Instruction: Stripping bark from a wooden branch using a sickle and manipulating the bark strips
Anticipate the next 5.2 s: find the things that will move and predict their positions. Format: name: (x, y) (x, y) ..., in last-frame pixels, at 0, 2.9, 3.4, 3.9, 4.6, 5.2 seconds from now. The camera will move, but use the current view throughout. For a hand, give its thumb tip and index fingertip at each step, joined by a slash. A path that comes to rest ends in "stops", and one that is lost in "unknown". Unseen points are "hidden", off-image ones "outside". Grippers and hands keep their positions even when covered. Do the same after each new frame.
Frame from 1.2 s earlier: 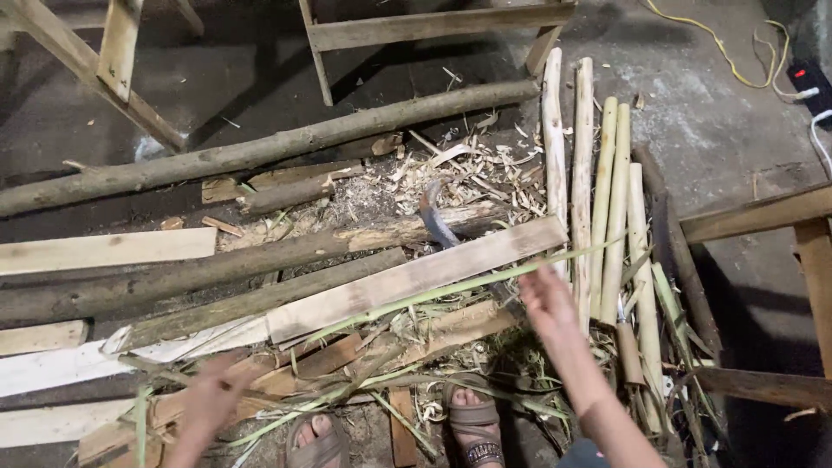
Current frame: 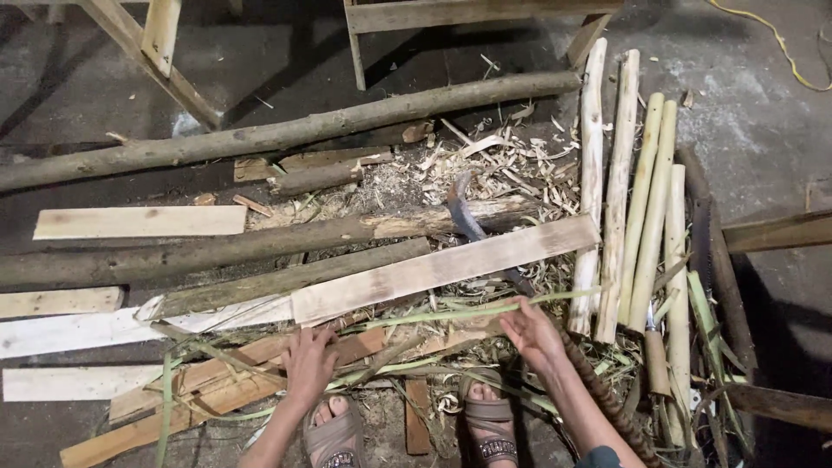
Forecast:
light green bark strip: (449, 315) (407, 302) stops
thin brown bark strip: hidden hidden hidden hidden (424, 395) (436, 335)
right hand: (523, 301)/(516, 300) (500, 358)/(503, 334) unknown

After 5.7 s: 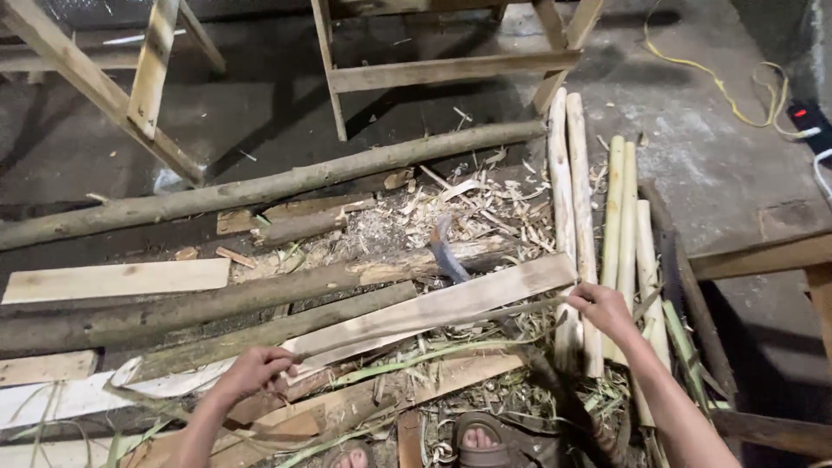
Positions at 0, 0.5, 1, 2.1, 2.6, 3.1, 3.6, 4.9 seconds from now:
thin brown bark strip: (435, 325) (433, 320) (429, 318) (422, 316) (415, 339) (446, 328) (506, 291) (506, 291)
left hand: (290, 361)/(300, 360) (289, 353)/(282, 349) (285, 359)/(280, 360) (304, 376)/(284, 368) (316, 396)/(312, 372) (320, 391)/(311, 365) (375, 323)/(389, 313) (356, 342)/(371, 346)
right hand: (567, 302)/(569, 305) (557, 288)/(565, 286) (557, 281)/(565, 282) (530, 290)/(533, 302) (490, 335)/(492, 347) (555, 313)/(549, 308) (486, 348)/(481, 358) (452, 369)/(447, 376)

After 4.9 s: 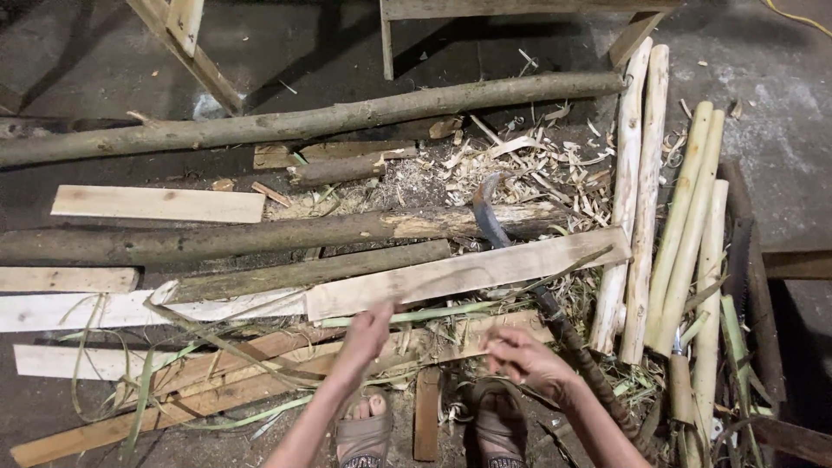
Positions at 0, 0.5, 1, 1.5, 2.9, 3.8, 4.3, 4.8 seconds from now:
olive bark strip: (442, 279) (446, 350) (391, 401) stops
long wide olive-brown bark strip: (221, 344) (221, 344) (221, 344) (330, 352) (429, 389) (473, 363) (448, 364) (457, 349)
left hand: (392, 304)/(407, 309) (383, 368)/(375, 376) (352, 385)/(351, 380) (355, 362)/(355, 356) (386, 395)/(389, 400) (305, 368)/(306, 362) (393, 352)/(396, 344) (338, 321)/(342, 316)
right hand: (489, 344)/(482, 350) (529, 337)/(524, 342) (519, 320)/(514, 297) (461, 338)/(453, 307) (454, 372)/(440, 344) (458, 361)/(451, 356) (436, 362)/(431, 362) (452, 346)/(451, 347)

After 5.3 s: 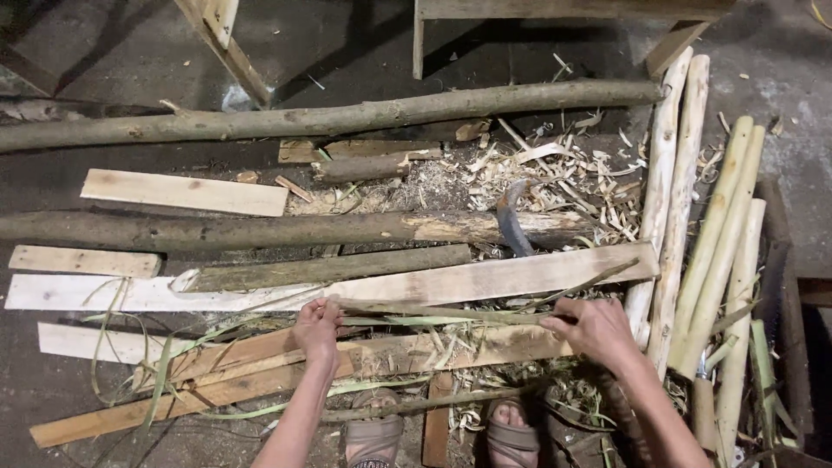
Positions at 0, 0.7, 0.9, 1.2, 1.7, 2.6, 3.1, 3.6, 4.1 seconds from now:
light green bark strip: (416, 321) (416, 321) (416, 321) (416, 321) (416, 321) (416, 321) (468, 333) hidden hidden
long wide olive-brown bark strip: (449, 313) (467, 287) (474, 285) (477, 287) (479, 289) (495, 284) (494, 282) (498, 282) (492, 280)
left hand: (331, 304)/(321, 301) (323, 301)/(318, 303) (320, 305)/(316, 305) (321, 305)/(318, 307) (327, 304)/(325, 309) (353, 328)/(400, 292) stops
right hand: (545, 324)/(560, 324) (620, 268)/(633, 266) (625, 264)/(644, 255) (624, 267)/(649, 268) (635, 267)/(658, 267) (636, 262)/(657, 269) (552, 338)/(545, 330) (465, 330)/(465, 284) (539, 298)/(557, 264)

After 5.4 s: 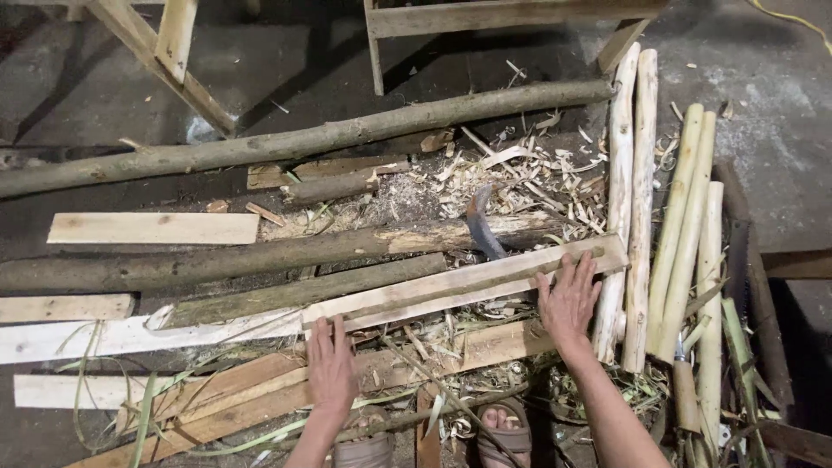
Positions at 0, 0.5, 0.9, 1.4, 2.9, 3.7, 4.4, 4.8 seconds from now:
left hand: (344, 356)/(338, 313) (345, 349)/(338, 322) (351, 346)/(339, 323) (357, 345)/(342, 323) (355, 355)/(340, 321) (351, 351)/(338, 319) (348, 353)/(341, 322) (345, 348)/(344, 320)
right hand: (539, 274)/(570, 256) (536, 267)/(579, 250) (536, 269)/(576, 252) (538, 266)/(574, 247) (547, 278)/(581, 255) (558, 268)/(587, 252) (542, 271)/(588, 253) (543, 271)/(588, 254)

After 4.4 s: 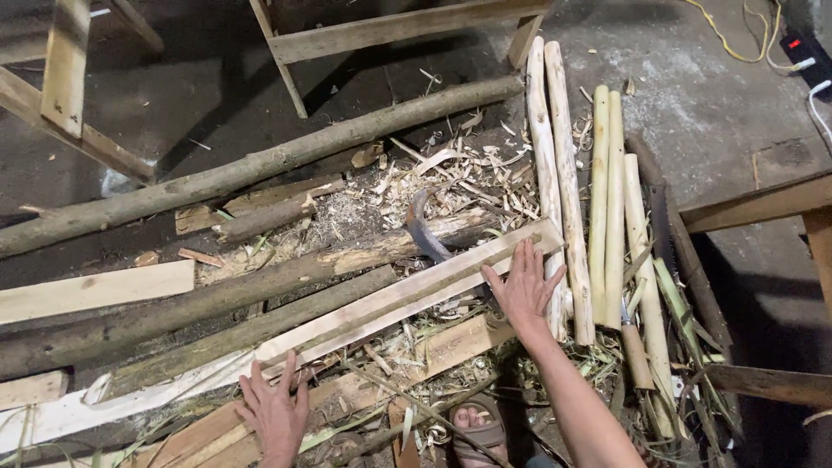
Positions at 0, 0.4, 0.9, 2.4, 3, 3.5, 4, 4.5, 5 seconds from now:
left hand: (305, 386)/(293, 355) (300, 382)/(294, 353) (302, 388)/(311, 341) (366, 339)/(402, 296) (399, 329)/(415, 297) (401, 331)/(417, 300) (400, 330)/(415, 300) (403, 340)/(414, 294) (413, 338)/(420, 295)
right hand: (482, 267)/(522, 243) (483, 267)/(523, 243) (483, 267)/(521, 243) (483, 268)/(522, 243) (484, 267)/(519, 244) (488, 266)/(511, 242) (447, 301)/(450, 272) (489, 273)/(501, 247) (491, 272)/(509, 246)

